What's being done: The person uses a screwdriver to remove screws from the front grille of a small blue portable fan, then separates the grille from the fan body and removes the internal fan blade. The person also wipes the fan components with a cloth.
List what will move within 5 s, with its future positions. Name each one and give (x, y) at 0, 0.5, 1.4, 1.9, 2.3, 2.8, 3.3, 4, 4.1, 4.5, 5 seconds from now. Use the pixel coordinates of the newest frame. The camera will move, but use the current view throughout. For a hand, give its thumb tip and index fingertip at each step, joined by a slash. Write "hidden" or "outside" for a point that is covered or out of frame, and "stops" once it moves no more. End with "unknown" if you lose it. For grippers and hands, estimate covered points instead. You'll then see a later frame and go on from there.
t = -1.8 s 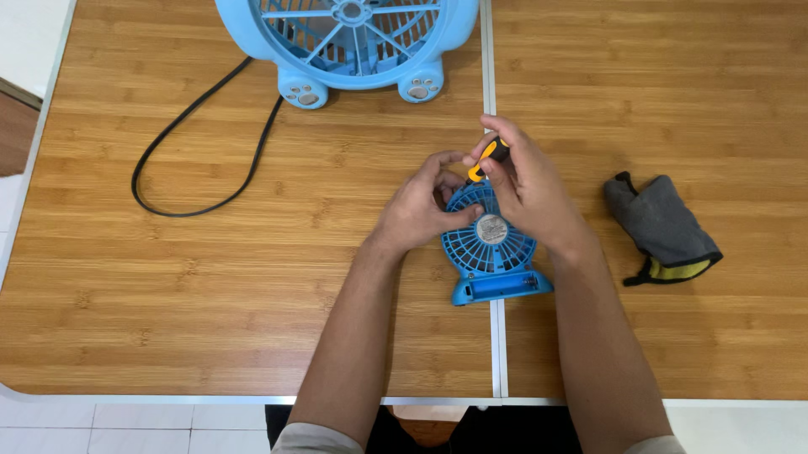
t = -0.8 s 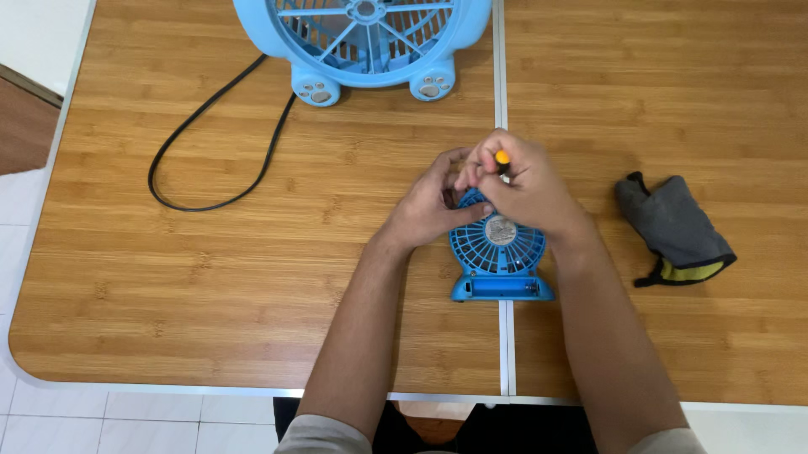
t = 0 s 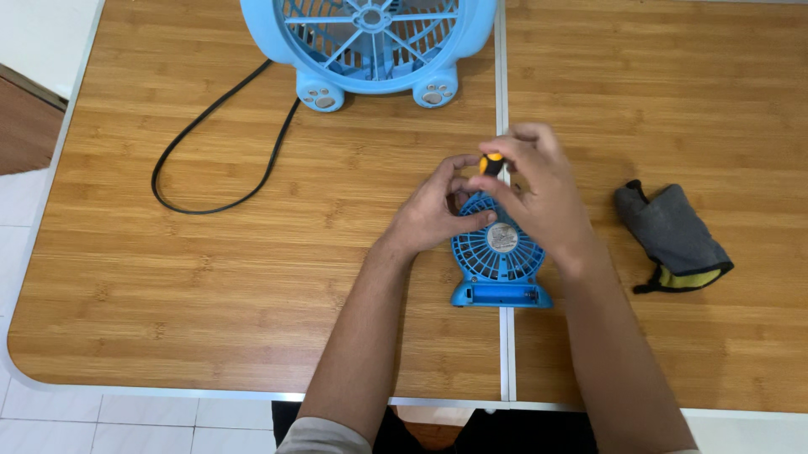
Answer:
left hand: (495, 219)/(475, 157) (494, 222)/(478, 166) (494, 220)/(482, 170) (493, 220)/(482, 171) (492, 221)/(481, 171) (493, 222)/(483, 170) (493, 223)/(483, 175) (492, 222)/(480, 180) (493, 220)/(484, 177) (492, 222)/(483, 179) (490, 222)/(481, 183)
right hand: (478, 181)/(486, 145) (484, 174)/(496, 141) (483, 174)/(499, 136) (477, 175)/(498, 129) (491, 176)/(499, 129) (495, 170)/(506, 125) (496, 170)/(504, 128) (483, 174)/(503, 129) (486, 169)/(506, 126) (484, 172)/(505, 129) (483, 181)/(500, 143)

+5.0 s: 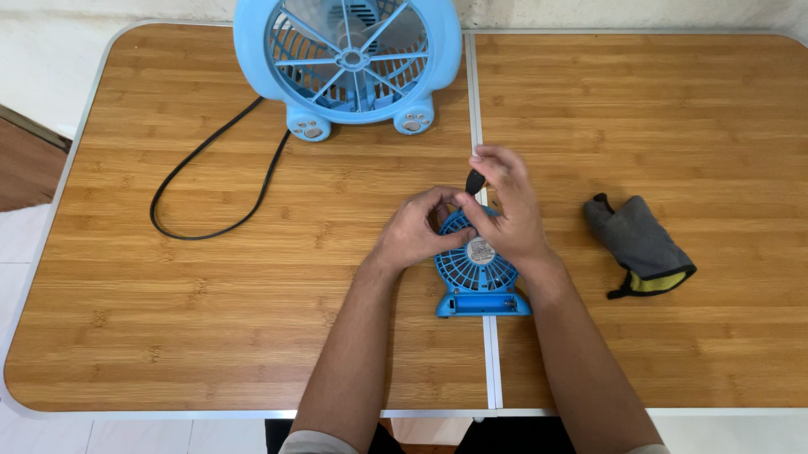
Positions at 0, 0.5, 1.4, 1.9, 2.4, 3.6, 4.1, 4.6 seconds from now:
black and yellow screwdriver: (473, 184) (478, 182) (481, 183) (483, 182) (490, 181) (539, 164) stops
left hand: (471, 238)/(461, 202) (473, 237)/(463, 201) (476, 237)/(466, 199) (475, 237)/(463, 202) (473, 238)/(463, 201) (466, 239)/(467, 196) (474, 197)/(475, 177) (496, 199)/(493, 191)
right hand: (462, 199)/(474, 164) (478, 186)/(486, 144) (476, 188)/(485, 157) (475, 187)/(483, 154) (496, 184)/(501, 152) (555, 161)/(567, 131) (547, 157)/(558, 131) (548, 158)/(561, 129)

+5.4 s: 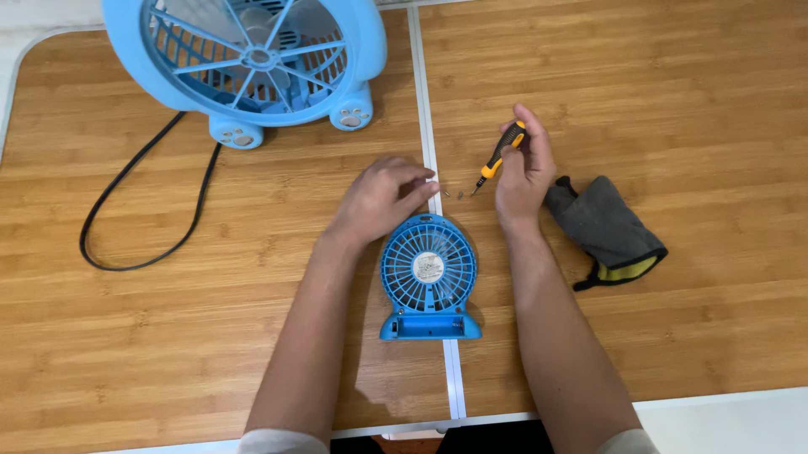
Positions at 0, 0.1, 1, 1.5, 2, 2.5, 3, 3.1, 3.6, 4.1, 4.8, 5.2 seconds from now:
small blue portable fan: (429, 277) (429, 277) (423, 261) (396, 244) stops
black and yellow screwdriver: (501, 153) (506, 155) (482, 177) (456, 232) (444, 238) (441, 241) (443, 237) (443, 238) (437, 244) (421, 250) stops
left hand: (437, 190)/(430, 180) (422, 201)/(411, 189) (408, 287)/(399, 231) (377, 257)/(369, 213) (395, 245)/(368, 205) (394, 245)/(369, 208) stops
right hand: (510, 149)/(519, 109) (515, 149)/(524, 106) (486, 172)/(499, 131) (461, 237)/(471, 189) (446, 246)/(459, 203) (439, 251)/(445, 210) (441, 245)/(445, 205) (442, 244)/(446, 206) (424, 245)/(435, 214) (415, 260)/(420, 221) (416, 252)/(416, 238) (405, 269)/(409, 256)

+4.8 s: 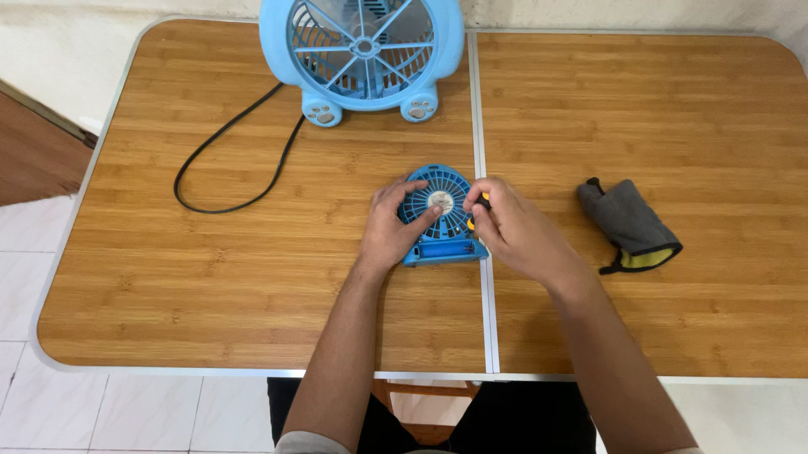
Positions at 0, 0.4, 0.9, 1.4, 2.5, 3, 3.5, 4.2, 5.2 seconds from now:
right hand: (470, 210)/(471, 200) (459, 225)/(464, 214) (457, 229)/(472, 161) (465, 220)/(456, 192) (472, 220)/(466, 192) (462, 230)/(462, 199) (458, 228)/(476, 194) (460, 216)/(479, 183) (466, 217)/(483, 188)

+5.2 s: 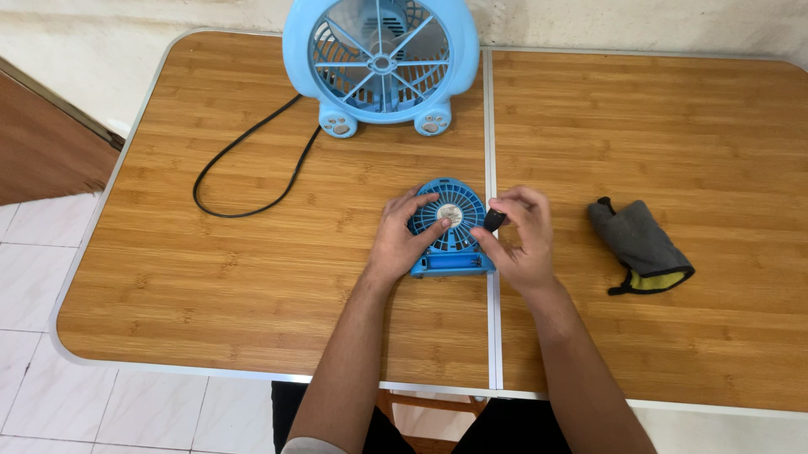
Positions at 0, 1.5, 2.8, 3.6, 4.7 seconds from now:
black and yellow screwdriver: (491, 222) (488, 217) (494, 215) (484, 245) (541, 207)
right hand: (474, 232)/(491, 204) (478, 227)/(498, 189) (493, 221)/(505, 183) (468, 243)/(482, 246) (521, 197)/(523, 191)

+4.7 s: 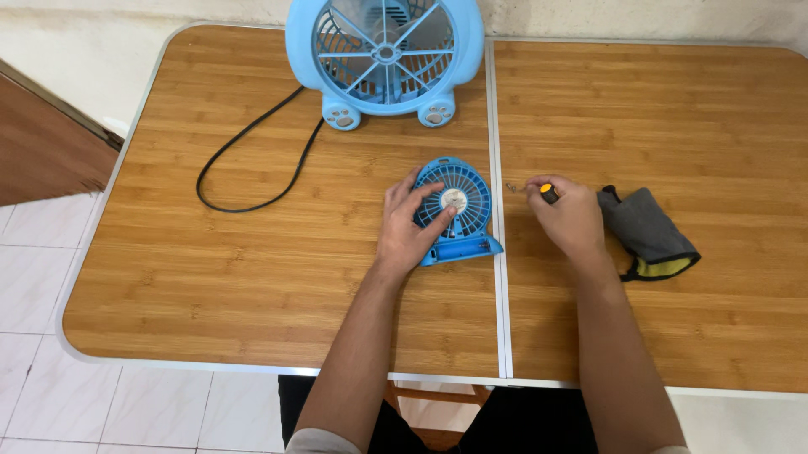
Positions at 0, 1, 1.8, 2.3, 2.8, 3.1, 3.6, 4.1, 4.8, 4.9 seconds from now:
black and yellow screwdriver: (547, 193) (548, 189) (583, 189) (573, 187) (551, 173) (481, 213) (480, 217) (477, 222) (467, 221) (465, 221)
right hand: (527, 183)/(529, 177) (534, 179)/(535, 171) (573, 165)/(579, 175) (552, 170)/(569, 177) (531, 187)/(539, 172) (463, 230)/(465, 217) (460, 232)/(466, 218) (456, 239)/(460, 228) (456, 228)/(467, 195) (454, 230)/(460, 195)

